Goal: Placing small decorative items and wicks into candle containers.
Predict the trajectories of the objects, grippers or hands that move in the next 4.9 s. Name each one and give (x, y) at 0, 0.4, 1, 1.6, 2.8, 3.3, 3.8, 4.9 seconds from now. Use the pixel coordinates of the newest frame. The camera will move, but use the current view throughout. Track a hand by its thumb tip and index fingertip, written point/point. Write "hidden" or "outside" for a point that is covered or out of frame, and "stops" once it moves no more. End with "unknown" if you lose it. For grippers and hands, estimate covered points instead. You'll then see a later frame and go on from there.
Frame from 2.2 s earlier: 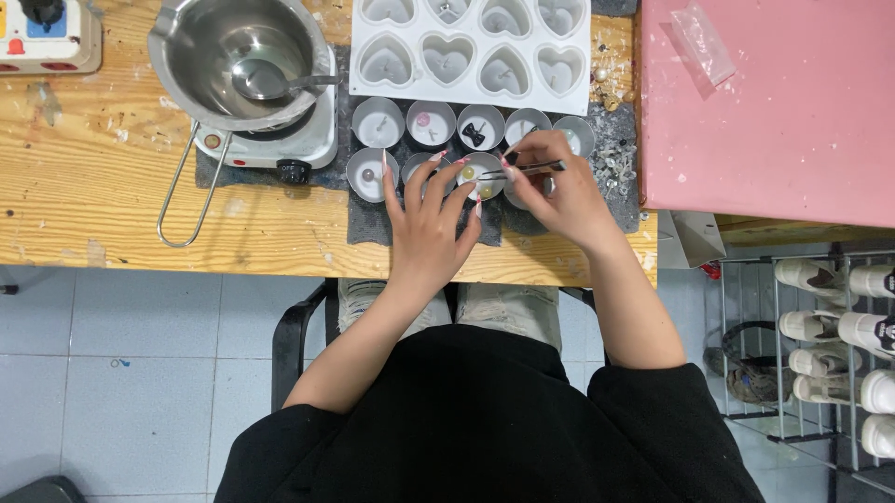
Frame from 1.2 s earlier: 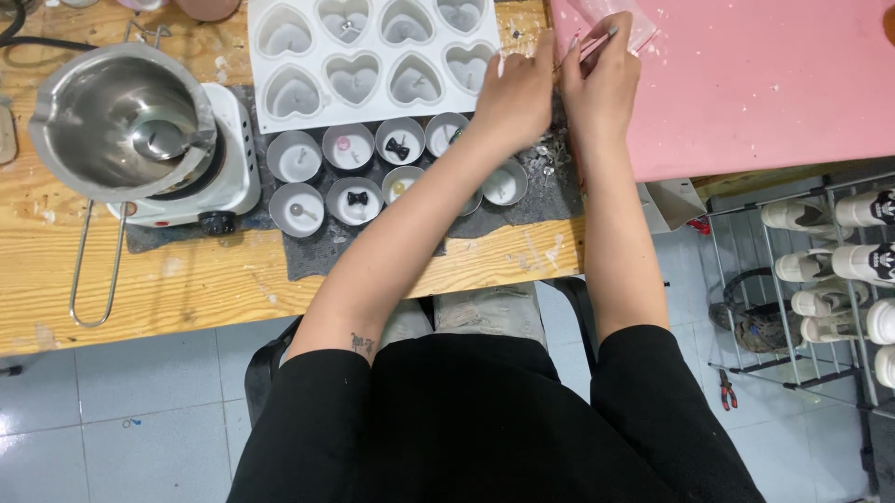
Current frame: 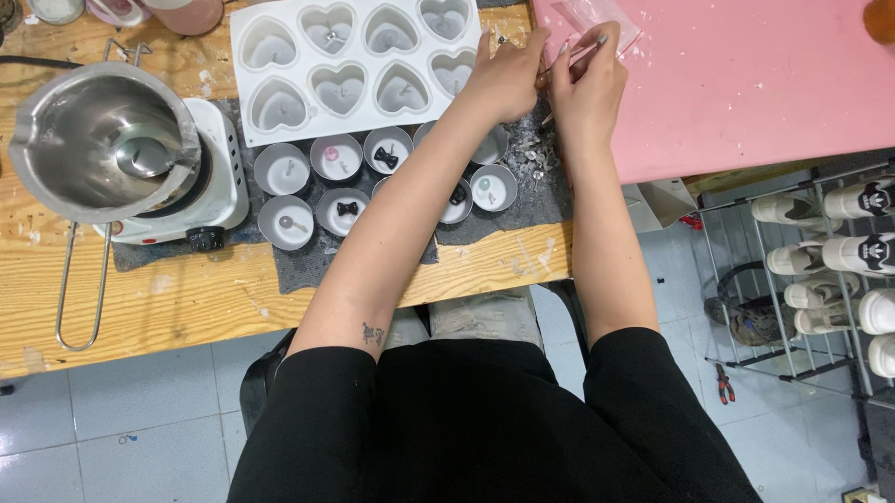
metal tweezers: (575, 56) (574, 59) (571, 60) (568, 61) (319, 149) (290, 166) (287, 179) (478, 104)
gold bead: hidden hidden hidden hidden (310, 172) (295, 186) stops
left hand: (525, 85)/(542, 28) (524, 81)/(538, 29) (523, 79)/(532, 34) (519, 79)/(530, 49) (341, 270)/(326, 237) (310, 258)/(284, 227) (311, 257)/(284, 225) (328, 261)/(311, 225)
right hand: (565, 45)/(586, 43) (562, 49)/(583, 47) (561, 50)/(582, 48) (559, 52)/(580, 47) (300, 140)/(310, 123) (276, 165)/(286, 149) (277, 184)/(273, 161) (468, 95)/(478, 86)

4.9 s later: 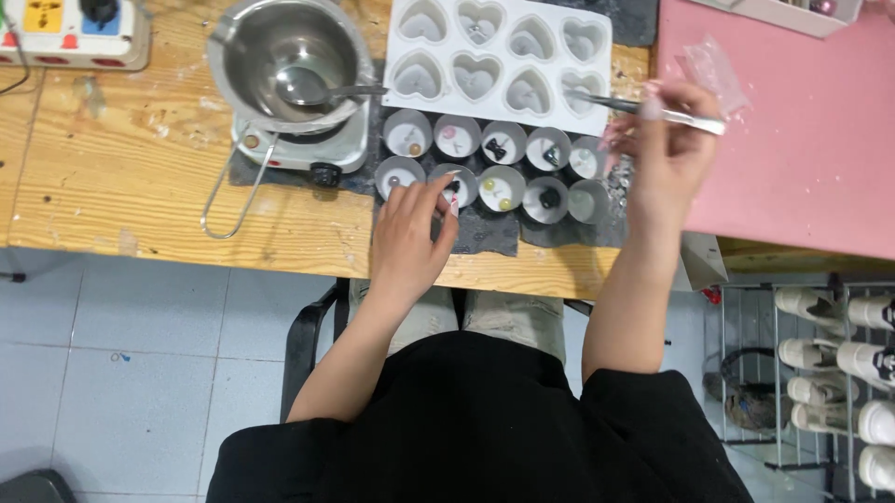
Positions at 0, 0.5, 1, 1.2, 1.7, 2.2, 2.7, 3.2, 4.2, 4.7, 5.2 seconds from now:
metal tweezers: (646, 110) (686, 185) (695, 175) (677, 121) (664, 103) (663, 71) (663, 72) (722, 137) (589, 205) (583, 201) (582, 200)
left hand: (451, 215)/(448, 178) (536, 222)/(549, 194) (539, 231)/(551, 204) (539, 231)/(550, 207) (539, 230)/(550, 208) (540, 231)/(552, 208) (541, 229)/(552, 207) (536, 231)/(547, 201) (534, 230)/(541, 193) stops
right hand: (642, 99)/(651, 95) (687, 184)/(686, 177) (692, 170)/(696, 167) (677, 121)/(680, 116) (658, 103)/(666, 105) (658, 70)/(673, 64) (660, 69)/(677, 60) (708, 127)/(729, 122) (578, 211)/(590, 194) (575, 207)/(589, 187) (575, 206)/(587, 186)

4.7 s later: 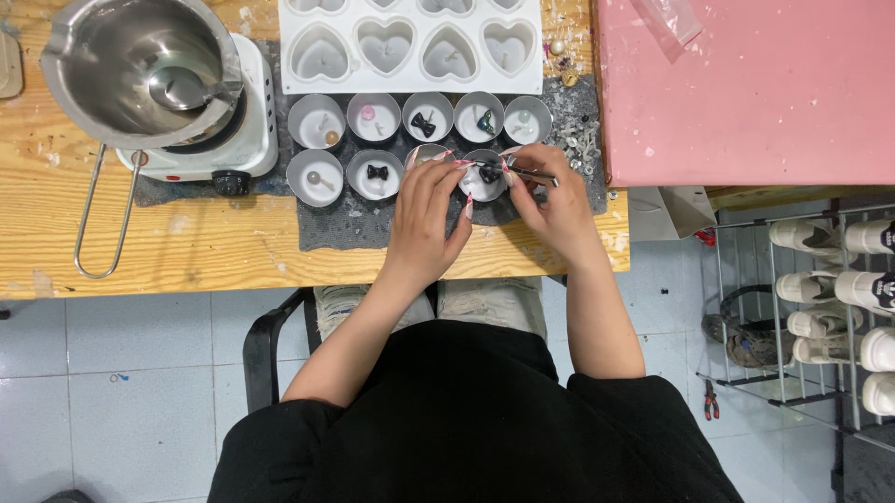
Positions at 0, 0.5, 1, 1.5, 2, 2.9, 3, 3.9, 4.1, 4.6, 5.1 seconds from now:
metal tweezers: (516, 170) (515, 169) (647, 121) (624, 112) (629, 114) (524, 184) (523, 184) (522, 190) stops
right hand: (509, 178)/(519, 154) (509, 177)/(517, 154) (635, 114)/(657, 96) (617, 107)/(638, 88) (621, 104)/(644, 90) (515, 190)/(527, 163) (515, 187)/(527, 161) (510, 197)/(520, 171) (516, 196)/(528, 172) stops

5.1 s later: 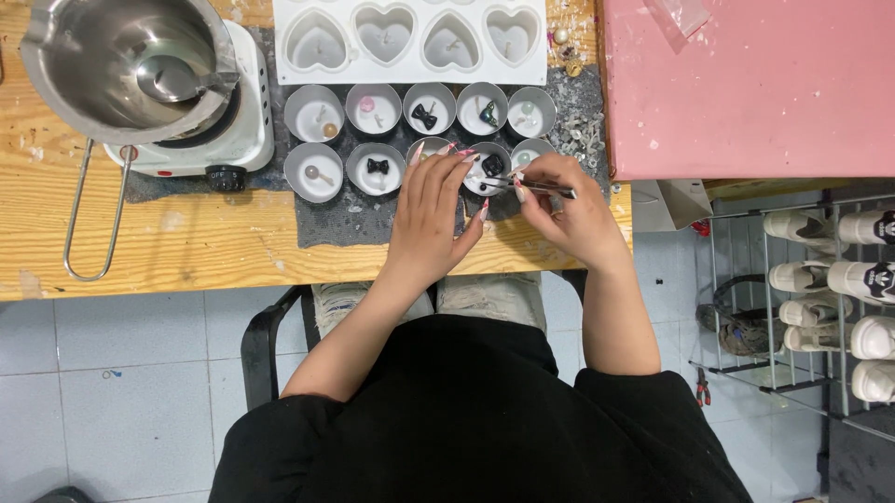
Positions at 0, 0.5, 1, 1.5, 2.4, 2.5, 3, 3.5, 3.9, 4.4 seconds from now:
metal tweezers: (529, 187) (510, 186) (536, 179) (536, 178) (547, 174) (546, 174) (538, 179) (543, 104) (518, 90) (531, 90)
left hand: (479, 215)/(466, 158) (479, 213)/(466, 158) (478, 215)/(468, 158) (478, 215)/(467, 159) (477, 215)/(468, 161) (476, 215)/(467, 160) (478, 215)/(467, 159) (456, 205)/(444, 166) (459, 201)/(452, 161) (460, 202)/(452, 159)
right hand: (518, 193)/(529, 172) (499, 192)/(502, 170) (522, 184)/(537, 165) (521, 184)/(541, 163) (532, 172)/(553, 155) (531, 174)/(552, 156) (524, 182)/(544, 163) (536, 107)/(553, 77) (515, 95)/(526, 65) (520, 97)/(537, 61)

